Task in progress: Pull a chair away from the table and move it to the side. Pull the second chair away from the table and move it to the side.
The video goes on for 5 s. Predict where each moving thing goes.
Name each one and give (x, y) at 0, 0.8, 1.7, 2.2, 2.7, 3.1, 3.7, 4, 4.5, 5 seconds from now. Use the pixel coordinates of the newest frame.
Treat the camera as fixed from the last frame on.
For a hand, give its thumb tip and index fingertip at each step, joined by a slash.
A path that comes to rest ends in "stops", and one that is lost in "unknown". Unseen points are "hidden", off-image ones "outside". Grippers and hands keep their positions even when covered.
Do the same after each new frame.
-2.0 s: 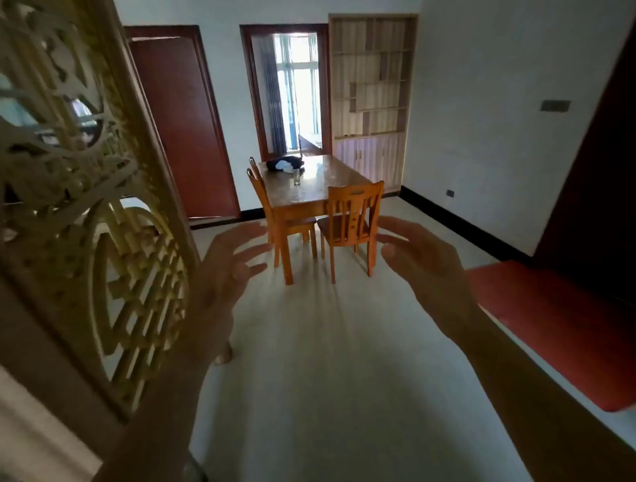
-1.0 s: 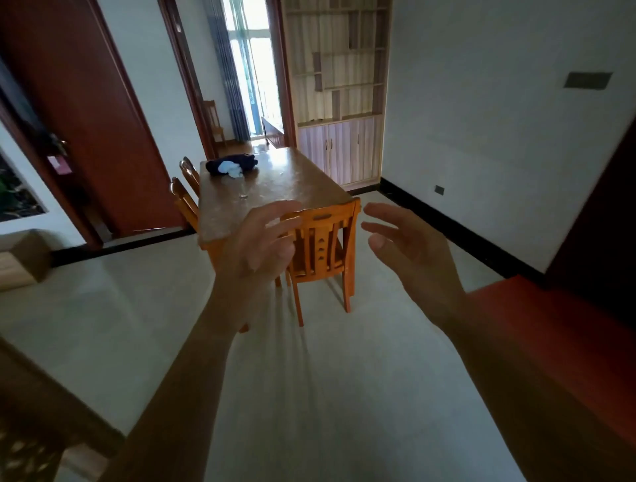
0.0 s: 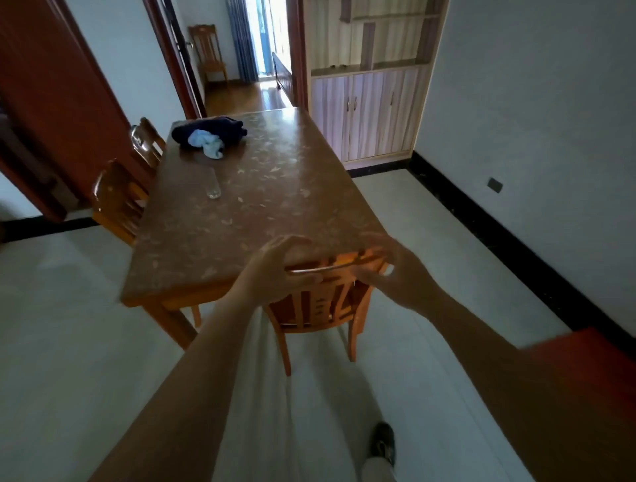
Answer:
wooden slat-back chair: (320, 308) (319, 306) (339, 392) outside outside outside (398, 475) (398, 475) (398, 475) hidden
left hand: (319, 276)/(309, 240) (308, 281)/(312, 282) (336, 359)/(338, 355) outside outside outside unknown
right hand: (349, 269)/(360, 235) (339, 273)/(338, 275) (375, 357)/(375, 349) outside outside outside unknown

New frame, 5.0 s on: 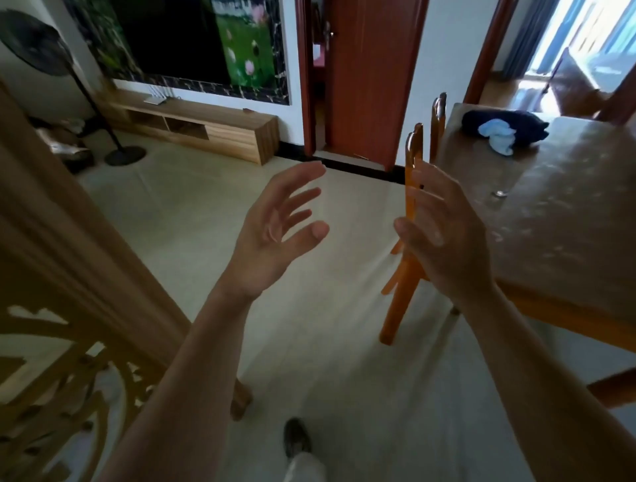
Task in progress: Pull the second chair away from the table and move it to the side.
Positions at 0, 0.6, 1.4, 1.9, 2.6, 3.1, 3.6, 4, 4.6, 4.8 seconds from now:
wooden slat-back chair: (437, 129) (437, 129) (437, 129) (437, 129) (436, 136) (432, 155) (420, 148) (389, 146) (355, 148) (345, 149)
left hand: (332, 214)/(317, 169) (353, 87)/(353, 66) (365, 43)/(367, 30) (406, 34)/(414, 22) (428, 109)/(443, 110) (434, 113)/(437, 115) (439, 93)/(442, 83) (408, 84)/(412, 75) (362, 75)/(363, 68) (345, 76)/(345, 69)
right hand: (395, 214)/(419, 167) (374, 91)/(394, 76) (378, 45)/(390, 42) (410, 41)/(425, 38) (427, 108)/(441, 114) (434, 113)/(435, 116) (439, 92)/(440, 93) (407, 86)/(409, 81) (362, 80)/(363, 81) (344, 79)/(345, 79)

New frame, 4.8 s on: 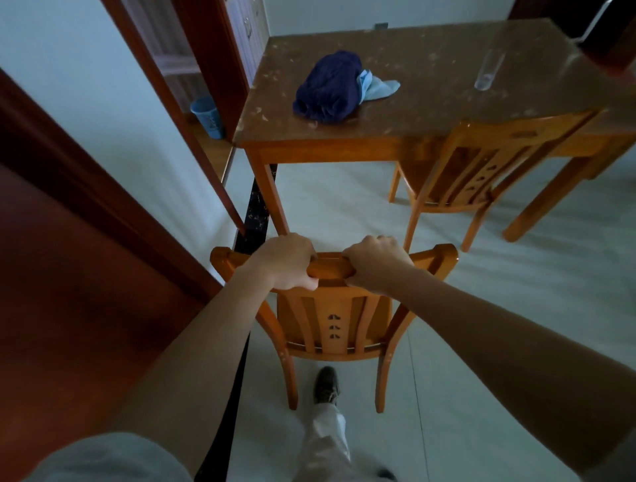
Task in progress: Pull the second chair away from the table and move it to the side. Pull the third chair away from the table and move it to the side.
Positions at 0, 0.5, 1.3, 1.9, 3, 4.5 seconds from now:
wooden slat-back chair: (334, 326) (333, 372) (280, 336) stops
wooden slat-back chair: (462, 179) (462, 179) (462, 179) (462, 179) (462, 179) (571, 238)
left hand: (318, 281)/(299, 278) (324, 422)/(304, 427) (432, 432)/(421, 347) outside (553, 126)/(532, 110) (605, 157)/(591, 152)
right hand: (342, 274)/(350, 268) (348, 416)/(356, 411) outside/(538, 372) outside (571, 102)/(561, 84) outside

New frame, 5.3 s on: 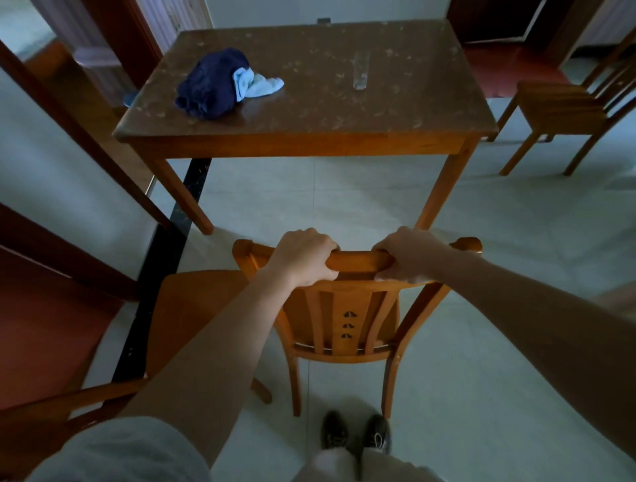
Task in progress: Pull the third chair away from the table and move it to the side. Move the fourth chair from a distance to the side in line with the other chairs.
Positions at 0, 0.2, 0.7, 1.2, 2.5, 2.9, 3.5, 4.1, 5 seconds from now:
wooden slat-back chair: (348, 326) (349, 346) (359, 406) (351, 439) (317, 371) (315, 366) (319, 360) (356, 287) (356, 287)
left hand: (342, 266)/(329, 263) (342, 292)/(335, 281) (351, 425)/(336, 426) outside/(366, 412) (271, 434)/(276, 421) (264, 438)/(270, 417) (254, 435)/(258, 414) (391, 357)/(378, 295) outside
right hand: (373, 274)/(381, 265) (375, 303)/(383, 295) (390, 427)/(391, 423) outside/(369, 412) (368, 438)/(371, 426) (356, 446)/(361, 436) (344, 450)/(350, 443) (461, 371)/(452, 312) outside

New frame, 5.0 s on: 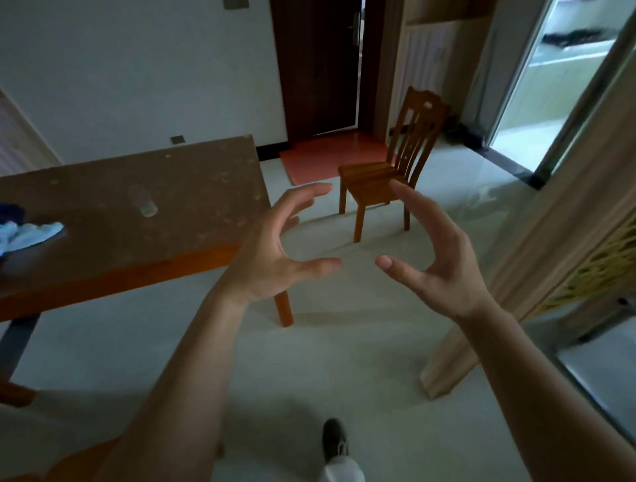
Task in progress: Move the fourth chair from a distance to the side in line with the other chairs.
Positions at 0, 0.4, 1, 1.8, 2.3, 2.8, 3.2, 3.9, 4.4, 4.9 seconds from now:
left hand: (342, 260)/(329, 185) (379, 127)/(374, 87) (412, 64)/(408, 40) (470, 48)/(468, 40) (463, 40)/(454, 30) (434, 54)/(420, 49) (432, 69)/(418, 70) (443, 104)/(429, 106) (423, 106)/(425, 106) (414, 98)/(418, 90)
right hand: (375, 254)/(396, 188) (401, 122)/(414, 89) (422, 62)/(428, 53) (473, 52)/(481, 44) (471, 45)/(466, 38) (442, 55)/(427, 50) (435, 70)/(418, 68) (442, 91)/(426, 98) (420, 99)/(419, 100) (410, 88)/(404, 89)

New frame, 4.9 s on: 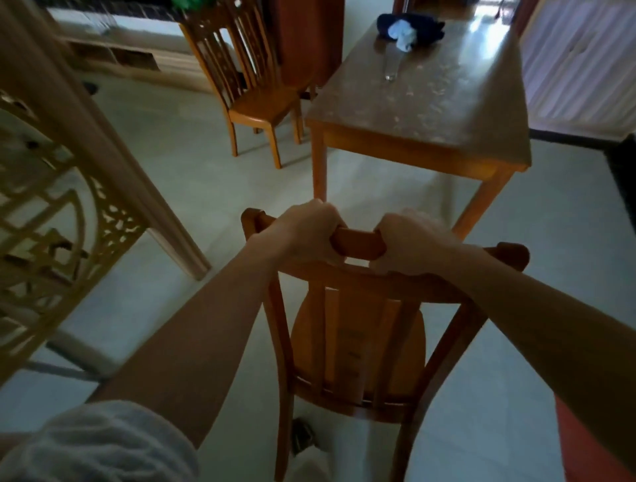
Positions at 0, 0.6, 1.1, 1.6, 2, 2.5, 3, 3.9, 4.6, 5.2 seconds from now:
wooden slat-back chair: (356, 350) (274, 268) (261, 209) (254, 186) (245, 164) (249, 147) (260, 145) (261, 133) (238, 136) (216, 133)
left hand: (338, 257)/(335, 249) (222, 146)/(218, 129) (218, 87)/(215, 81) (200, 63)/(197, 57) (195, 41)/(193, 36) (204, 28)/(203, 24) (219, 26)/(221, 24) (238, 23)/(237, 16) (208, 30)/(210, 28) (174, 41)/(178, 43)
right hand: (368, 260)/(374, 246) (246, 142)/(254, 133) (238, 84)/(245, 74) (216, 62)/(220, 55) (208, 41)/(212, 30) (215, 27)/(221, 17) (224, 23)/(228, 17) (237, 19)/(245, 22) (208, 41)/(206, 41) (172, 49)/(168, 47)

